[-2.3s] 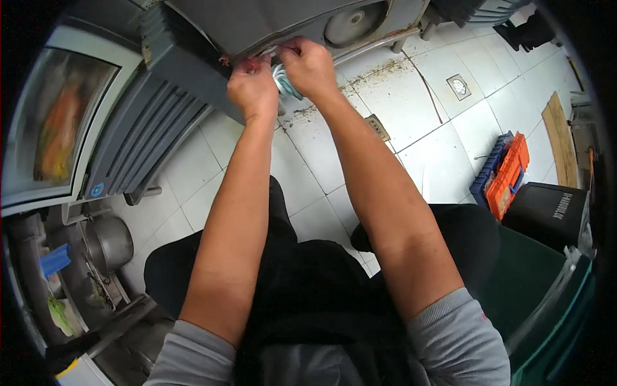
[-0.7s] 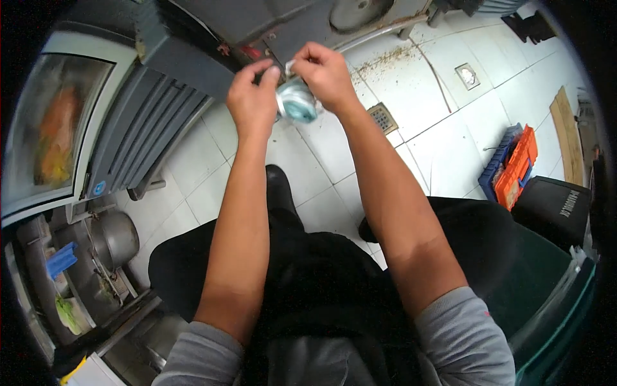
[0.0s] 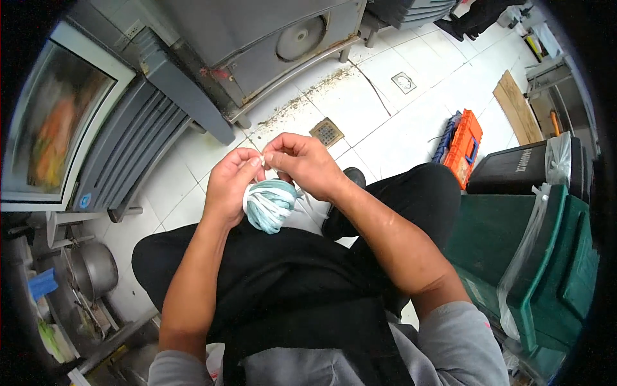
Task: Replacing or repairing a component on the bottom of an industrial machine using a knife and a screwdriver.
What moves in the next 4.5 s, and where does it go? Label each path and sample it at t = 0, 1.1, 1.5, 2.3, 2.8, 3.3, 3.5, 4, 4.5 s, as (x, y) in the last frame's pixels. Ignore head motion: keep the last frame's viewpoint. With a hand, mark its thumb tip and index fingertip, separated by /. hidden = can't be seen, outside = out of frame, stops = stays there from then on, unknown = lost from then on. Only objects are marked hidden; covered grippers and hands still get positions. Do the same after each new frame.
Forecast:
white strip of plastic twine: (263, 163) (270, 180) (269, 174) (268, 180) (274, 162) (267, 162) (270, 168) stops
left hand: (260, 159)/(263, 158) (265, 182)/(265, 179) (260, 173)/(261, 172) (263, 178)/(264, 179) (265, 164)/(262, 164) (261, 165)/(259, 161) (263, 165)/(261, 159) (262, 167)/(260, 167) (260, 168)/(259, 169)
right hand: (267, 157)/(265, 159) (276, 180)/(275, 176) (276, 164)/(271, 160) (278, 175)/(274, 170) (279, 156)/(279, 156) (275, 163)/(279, 158) (274, 168)/(278, 160) (273, 169)/(274, 162) (274, 168)/(272, 163)

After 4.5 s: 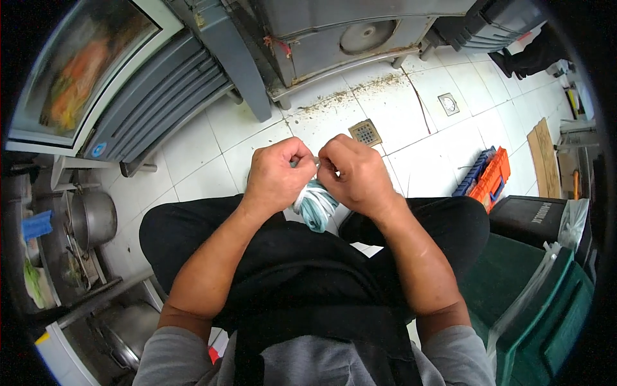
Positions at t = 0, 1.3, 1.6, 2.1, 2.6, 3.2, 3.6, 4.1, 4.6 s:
white strip of plastic twine: (316, 163) (316, 152) (318, 153) (322, 148) (318, 154) (316, 148) (327, 149) stops
left hand: (308, 160)/(306, 161) (306, 147)/(309, 149) (311, 151)/(312, 146) (319, 155)/(318, 146) (314, 160)/(315, 155) (313, 153)/(316, 149) (322, 156)/(321, 150) (317, 154)/(320, 152) (320, 160)/(321, 153)
right hand: (325, 165)/(324, 159) (332, 156)/(333, 150) (332, 156)/(330, 150) (326, 149)/(328, 147) (323, 156)/(326, 152) (323, 157)/(324, 153) (329, 154)/(331, 155) (328, 149)/(329, 149) (333, 149)/(335, 141)

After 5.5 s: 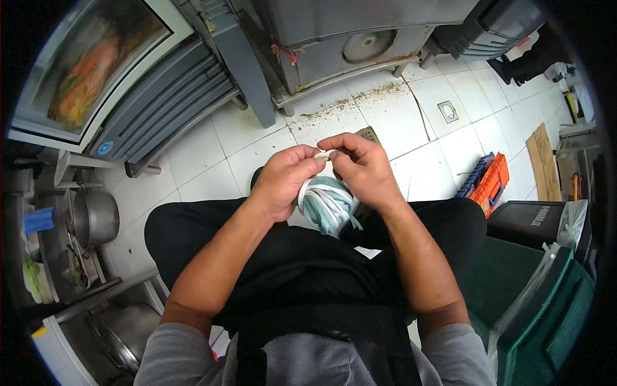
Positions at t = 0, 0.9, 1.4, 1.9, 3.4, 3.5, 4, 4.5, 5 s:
bundle of teal and white plastic twine: (326, 204) (328, 199) (328, 197) (323, 194) (315, 93) (316, 94) (308, 88) (305, 85) (294, 94)
white strip of plastic twine: (324, 154) (318, 148) (317, 146) (317, 145) (296, 55) (299, 55) (295, 57) stops
left hand: (322, 159)/(326, 159) (320, 151)/(321, 150) (321, 150)/(323, 149) (319, 149)/(320, 148) (297, 54)/(292, 55) (298, 54)/(293, 55) (293, 56)/(287, 58) (291, 59)/(285, 59) (278, 63)/(277, 65)
right hand: (332, 154)/(326, 145) (325, 150)/(329, 156) (325, 148)/(327, 145) (327, 147)/(332, 148) (306, 51)/(306, 50) stops

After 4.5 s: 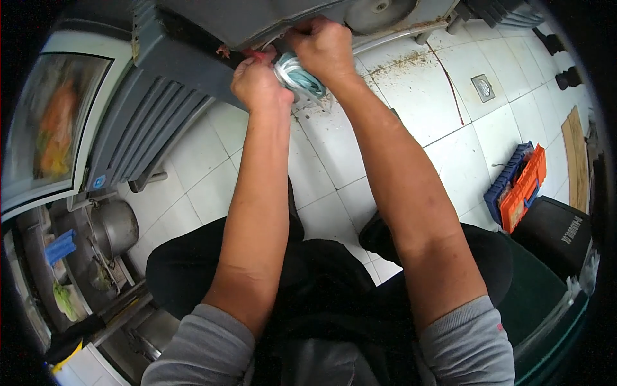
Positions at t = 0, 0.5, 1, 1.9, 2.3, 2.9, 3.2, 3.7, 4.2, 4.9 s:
bundle of teal and white plastic twine: (297, 77) (284, 93) (281, 98) (302, 101) (299, 101) (284, 114) (290, 118) (269, 81) (308, 155) (320, 207)
white strip of plastic twine: (273, 45) (270, 41) (272, 43) (275, 42) (275, 39) (270, 44) (273, 47) (278, 52) (284, 57) (297, 127)
left hand: (271, 46)/(262, 47) (254, 55)/(253, 58) (254, 64)/(252, 62) (278, 63)/(268, 66) (278, 51)/(268, 60) (259, 65)/(261, 63) (268, 68)/(268, 64) (251, 55)/(263, 47) (285, 107)/(291, 105) (305, 153)/(305, 143)
right hand: (288, 33)/(296, 28) (295, 34)/(297, 30) (289, 42)/(293, 40) (280, 31)/(287, 33) (291, 39)/(300, 33) (296, 30)/(302, 30) (299, 36)/(306, 36) (294, 39)/(299, 39) (321, 69)/(323, 69) (325, 142)/(332, 142)

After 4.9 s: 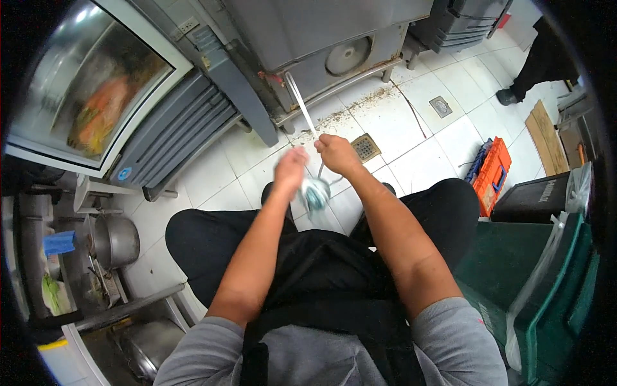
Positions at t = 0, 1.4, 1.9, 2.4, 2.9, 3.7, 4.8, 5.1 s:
bundle of teal and white plastic twine: (314, 193) (322, 173) (359, 144) (333, 149) (339, 167) (299, 152) (306, 121) (275, 135)
white strip of plastic twine: (302, 106) (294, 117) (298, 96) stops
left hand: (303, 152)/(303, 149) (301, 190)/(299, 189) (302, 160)/(293, 153) (314, 140)/(320, 139) (350, 167)/(347, 157) (284, 151)/(292, 146) (291, 106)/(307, 98) (258, 127)/(265, 121)
right hand: (317, 142)/(322, 145) (319, 176)/(320, 163) (357, 135)/(354, 117) (347, 165)/(352, 132) (355, 167)/(355, 156) (391, 134)/(390, 143) (362, 185)/(361, 172) (434, 141)/(434, 139)

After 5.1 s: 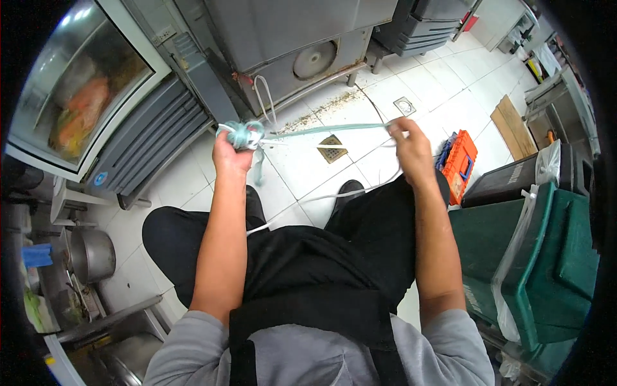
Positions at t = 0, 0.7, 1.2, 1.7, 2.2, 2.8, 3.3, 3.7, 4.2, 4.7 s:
bundle of teal and white plastic twine: (243, 135) (233, 114) (190, 91) (105, 131) (298, 152) (382, 84) (396, 144) (445, 170) (386, 153) (390, 140)
long black-handled knife: hidden hidden hidden hidden (412, 221) (387, 217) (452, 158) (501, 167) hidden hidden
left hand: (227, 128)/(233, 122) (214, 90)/(222, 80) (151, 65)/(170, 65) (82, 109)/(96, 84) (314, 119)/(319, 122) (407, 66)/(409, 71) (412, 138)/(416, 120) (459, 158)/(457, 153) (397, 144)/(397, 137) (404, 139)/(402, 133)
right hand: (392, 126)/(392, 125) (359, 132)/(352, 125) (279, 164)/(287, 152) (292, 139)/(296, 139) (431, 101)/(447, 89) (381, 242)/(384, 238) (436, 192)/(434, 191) (481, 191)/(478, 190) unknown

